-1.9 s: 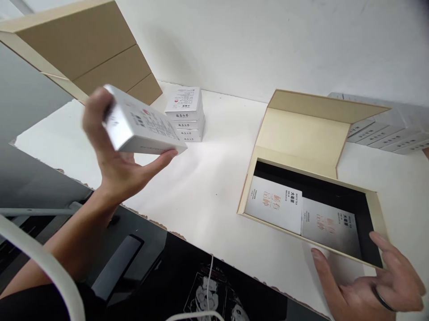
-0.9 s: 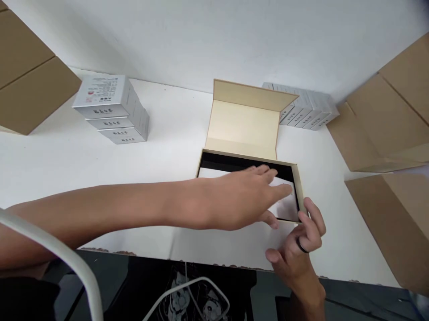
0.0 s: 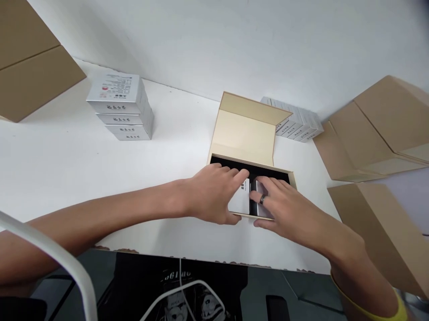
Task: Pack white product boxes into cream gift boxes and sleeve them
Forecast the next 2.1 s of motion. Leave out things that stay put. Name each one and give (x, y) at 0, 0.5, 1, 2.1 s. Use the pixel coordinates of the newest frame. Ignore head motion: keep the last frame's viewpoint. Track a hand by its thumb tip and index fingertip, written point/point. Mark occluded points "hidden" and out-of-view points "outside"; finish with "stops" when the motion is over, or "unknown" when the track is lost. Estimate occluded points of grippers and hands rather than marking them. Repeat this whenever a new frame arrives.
white product box: (267, 200) (276, 203) (276, 203) hidden
tan gift box with cream lining: (249, 174) (254, 179) (254, 176) (252, 196)
left hand: (237, 217)/(240, 186) (241, 220)/(239, 191) (246, 226)/(237, 198) (197, 243)/(198, 177)
right hand: (256, 221)/(253, 203) (261, 165)/(259, 152) (267, 118)/(266, 117) (269, 254)/(279, 266)

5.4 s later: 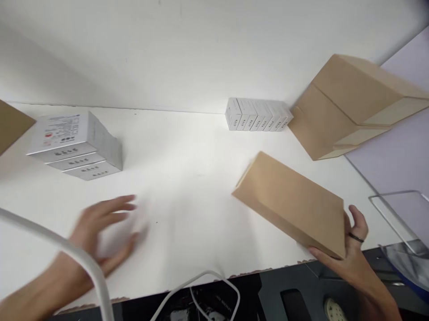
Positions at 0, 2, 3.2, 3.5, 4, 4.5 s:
tan gift box with cream lining: (292, 203) (248, 207) (219, 199) (225, 195) (232, 190) (226, 187)

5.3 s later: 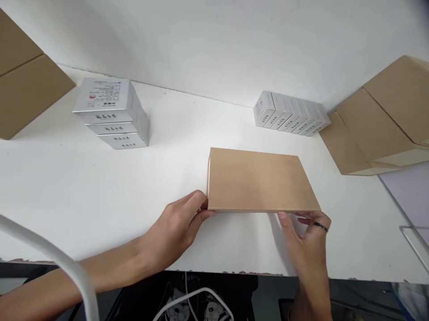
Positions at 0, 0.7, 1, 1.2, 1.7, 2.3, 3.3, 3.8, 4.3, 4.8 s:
tan gift box with cream lining: (260, 181) (255, 188) (252, 221) (248, 214) (236, 189) (236, 189) (238, 188) (240, 185) (240, 183) (242, 183)
white product box: (105, 99) (105, 99) (105, 99) (105, 99) (105, 99) (216, 171) (207, 206) (207, 206) hidden hidden
white product box: (115, 128) (115, 128) (115, 128) (115, 128) (115, 128) (115, 128) (115, 128) (132, 116) (238, 205) (220, 207)
left hand: (206, 208)/(201, 217) (204, 210)/(195, 221) (167, 218)/(163, 242) (111, 168)/(131, 188) (134, 126)/(65, 101) (219, 191)/(231, 159) (192, 147)/(182, 120) (140, 134)/(91, 97) (242, 234)/(252, 199) (231, 254)/(246, 184)

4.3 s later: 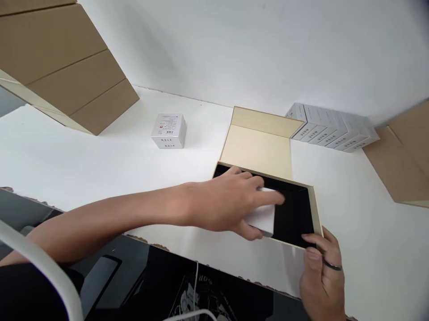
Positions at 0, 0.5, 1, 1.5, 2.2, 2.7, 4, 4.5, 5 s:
tan gift box with cream lining: (265, 187) (267, 188) (263, 190) (263, 190) (264, 190) (264, 190) (265, 192) (267, 193) (269, 195)
white product box: (260, 210) (242, 209) (233, 206) stops
white product box: (168, 128) (168, 128) (166, 126) (182, 130) (206, 165) (208, 163) (287, 223) stops
white product box: (170, 144) (170, 144) (170, 144) (170, 144) (170, 144) (170, 144) (174, 132) (196, 149) (228, 155)
left hand: (263, 237)/(276, 205) (250, 253)/(271, 189) (178, 138)/(152, 124) (189, 141)/(169, 116) (212, 169)/(200, 147) (206, 182)/(199, 165) (191, 147)/(167, 131) (202, 162)/(187, 129) (222, 181)/(217, 161)
right hand: (307, 252)/(301, 240) (307, 251)/(299, 239) (304, 253)/(299, 239) (304, 249)/(300, 239) (310, 253)/(303, 240) (313, 253)/(304, 238) (308, 251)/(326, 229) (306, 251)/(324, 230) (306, 251)/(322, 230)

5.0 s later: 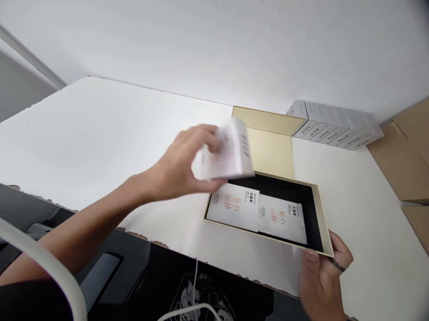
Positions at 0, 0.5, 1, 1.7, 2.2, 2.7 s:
tan gift box with cream lining: (268, 193) (266, 188) (265, 184) stops
white product box: (227, 152) (269, 199) (293, 219) (284, 218) (283, 216) (291, 218)
left hand: (220, 179)/(215, 158) (255, 235)/(266, 201) (255, 245)/(270, 187) (248, 233)/(260, 195) (247, 235)/(263, 208) (256, 253)/(260, 210)
right hand: (306, 249)/(323, 229) (303, 248)/(319, 228) (309, 255)/(337, 229) (271, 239)/(271, 218) (274, 241)/(272, 223) (284, 263)/(266, 211)

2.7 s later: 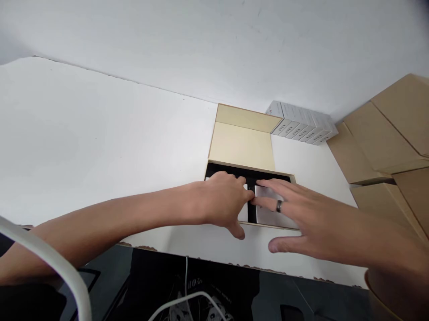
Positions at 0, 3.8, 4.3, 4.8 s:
tan gift box with cream lining: (249, 177) hidden (54, 98) (56, 92)
tan gift box with cream lining: (406, 111) hidden hidden (257, 178)

